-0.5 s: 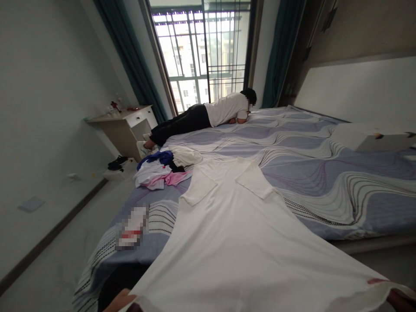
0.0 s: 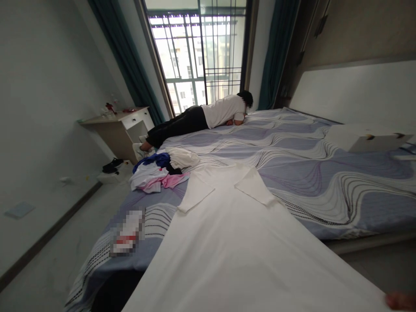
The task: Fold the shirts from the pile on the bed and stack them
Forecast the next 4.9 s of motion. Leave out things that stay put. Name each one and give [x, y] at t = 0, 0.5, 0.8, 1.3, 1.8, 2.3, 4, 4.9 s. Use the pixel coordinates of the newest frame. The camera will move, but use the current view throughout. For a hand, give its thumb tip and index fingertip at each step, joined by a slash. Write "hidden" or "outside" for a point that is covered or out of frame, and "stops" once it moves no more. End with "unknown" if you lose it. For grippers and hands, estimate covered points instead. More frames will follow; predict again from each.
plain white T-shirt: hidden [226, 222] [227, 220] [227, 209] [223, 208] [225, 205] [226, 215] [225, 211]

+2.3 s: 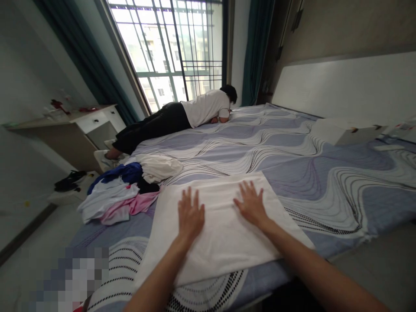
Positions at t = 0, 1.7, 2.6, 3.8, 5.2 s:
plain white T-shirt: [220, 227] [224, 247] [220, 230] [218, 236] [223, 256]
left hand: [199, 205]/[195, 191] [184, 282]/[194, 256] [158, 199]/[151, 201] [142, 298]/[135, 308] outside
right hand: [236, 199]/[239, 185] [266, 251]/[254, 228] [261, 178]/[266, 177] [307, 244]/[311, 247] [342, 273]/[333, 265]

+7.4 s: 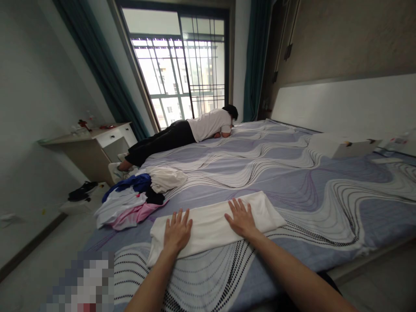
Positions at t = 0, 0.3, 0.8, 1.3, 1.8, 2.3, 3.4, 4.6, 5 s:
plain white T-shirt: [214, 225] [216, 225] [214, 225] [216, 226] [223, 220] [247, 213] [229, 233] [228, 237] [230, 234]
left hand: [190, 221]/[188, 210] [163, 226]/[162, 216] [152, 250]/[150, 260] [143, 252]/[146, 256] [140, 252]/[144, 248] [149, 248]/[149, 248] [201, 253]/[203, 247] [194, 267]/[199, 255] [226, 232]/[225, 219]
right hand: [227, 213]/[230, 201] [249, 203]/[253, 195] [251, 202]/[255, 194] [180, 264]/[178, 238] [178, 227]/[175, 226] [268, 210]/[268, 206] [255, 233]/[256, 231] [262, 235]/[262, 228] [226, 238]/[225, 220]

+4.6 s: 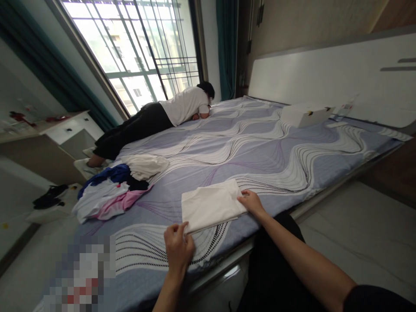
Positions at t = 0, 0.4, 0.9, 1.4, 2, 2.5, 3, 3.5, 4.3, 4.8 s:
plain white T-shirt: [212, 205] [214, 202] [211, 206] [210, 206] [214, 205] [211, 205] [209, 206] [227, 213] [272, 173] [262, 163]
left hand: [184, 232]/[188, 223] [210, 201]/[208, 191] [196, 198]/[193, 190] [191, 201]/[184, 193] [207, 203]/[202, 192] [188, 218]/[181, 214] [190, 216]/[191, 222] [213, 216]/[206, 226] [266, 173]/[261, 168] [258, 176]/[254, 165]
right hand: [240, 198]/[240, 193] [210, 206]/[208, 193] [220, 191]/[223, 180] [225, 187]/[226, 179] [225, 189]/[227, 179] [234, 195]/[238, 183] [237, 198]/[235, 185] [226, 199]/[215, 170] [276, 147]/[273, 148] [240, 160]/[245, 150]

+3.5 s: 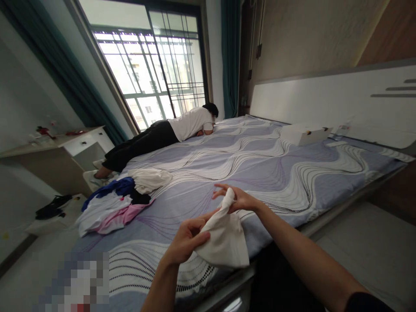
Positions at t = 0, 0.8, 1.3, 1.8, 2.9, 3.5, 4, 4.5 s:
plain white T-shirt: [224, 232] [272, 192] [262, 180] [264, 181] [267, 180] [265, 180] [267, 187] [267, 187]
left hand: [211, 234]/[204, 245] [266, 191]/[261, 186] [259, 193]/[255, 183] [253, 188]/[247, 184] [255, 190]/[248, 181] [262, 194]/[262, 188] [249, 212]/[246, 200] [180, 244]/[178, 227]
right hand: [225, 217]/[216, 188] [274, 166]/[272, 166] [241, 176]/[247, 167] unknown

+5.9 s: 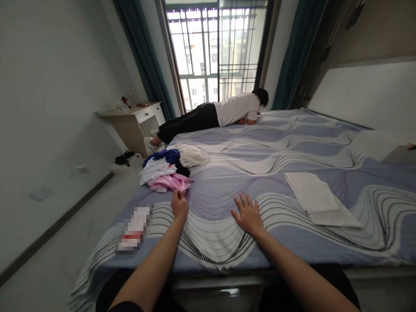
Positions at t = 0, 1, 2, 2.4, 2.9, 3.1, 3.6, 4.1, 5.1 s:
pink and white printed shirt: [162, 177] [230, 203] [230, 210] [232, 212] [231, 227] [232, 224] [234, 236] [229, 237] [214, 239]
left hand: [182, 193]/[184, 192] [182, 210]/[176, 202] [211, 228]/[208, 214] [208, 219]/[212, 217] [187, 202]/[185, 205] [187, 198]/[185, 201] [208, 232]/[208, 230] [181, 211]/[181, 209] [131, 202]/[137, 195]
right hand: [233, 211]/[235, 198] [287, 214]/[286, 207] [260, 223]/[253, 218] [256, 223]/[250, 219] [280, 199]/[274, 199] [276, 195]/[273, 195] [251, 239]/[248, 231] [287, 217]/[284, 201] [298, 227]/[298, 230]

